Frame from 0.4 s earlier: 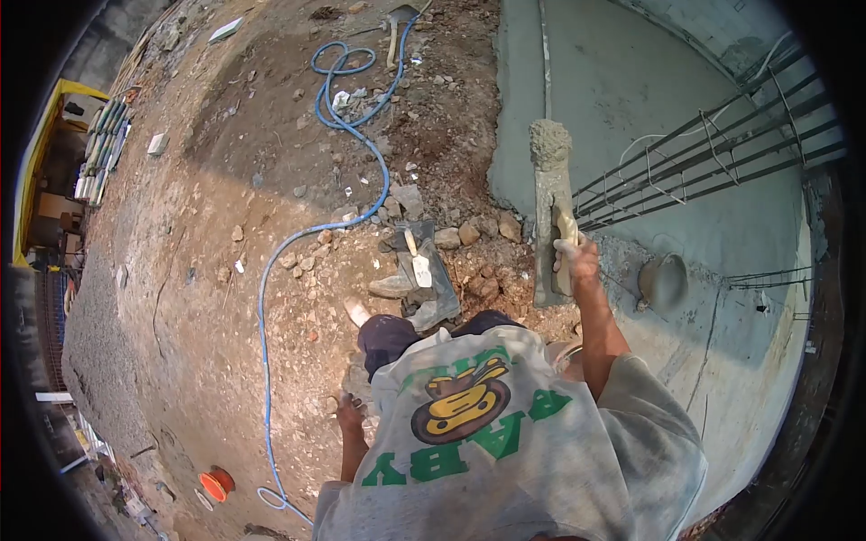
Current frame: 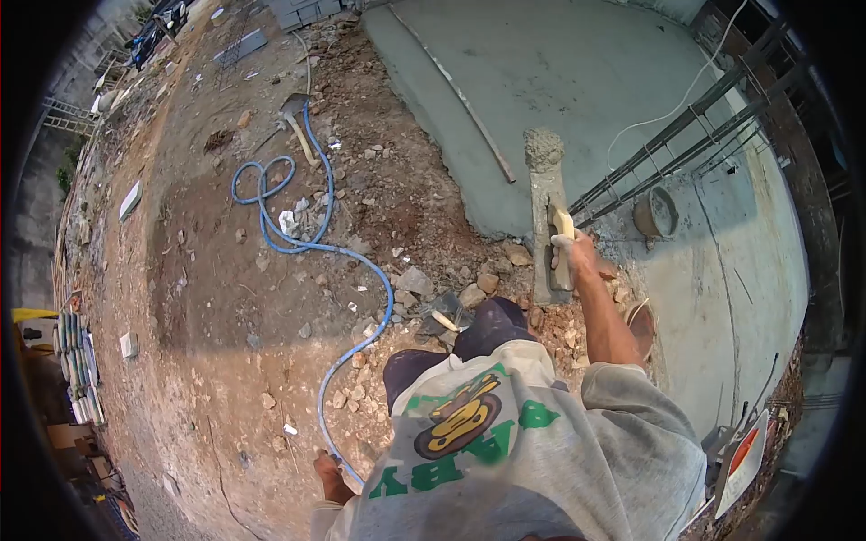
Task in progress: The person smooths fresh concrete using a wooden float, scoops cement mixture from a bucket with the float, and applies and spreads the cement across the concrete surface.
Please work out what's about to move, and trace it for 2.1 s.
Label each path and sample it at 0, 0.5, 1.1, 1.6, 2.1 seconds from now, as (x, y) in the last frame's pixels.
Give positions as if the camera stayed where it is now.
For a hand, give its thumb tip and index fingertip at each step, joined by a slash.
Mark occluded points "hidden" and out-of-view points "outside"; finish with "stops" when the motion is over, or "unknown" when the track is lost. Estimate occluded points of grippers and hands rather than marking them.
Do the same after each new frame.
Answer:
cement-coated wooden float: (549, 220) (503, 153) (497, 73) (507, 66) (528, 90)
left hand: (317, 446)/(327, 450) (244, 246)/(250, 252) (311, 108)/(311, 118) (366, 62)/(363, 68) (379, 92)/(374, 98)
right hand: (554, 238)/(555, 232) (501, 171)/(505, 172) (490, 76)/(496, 81) (503, 66)/(505, 69) (520, 93)/(526, 94)

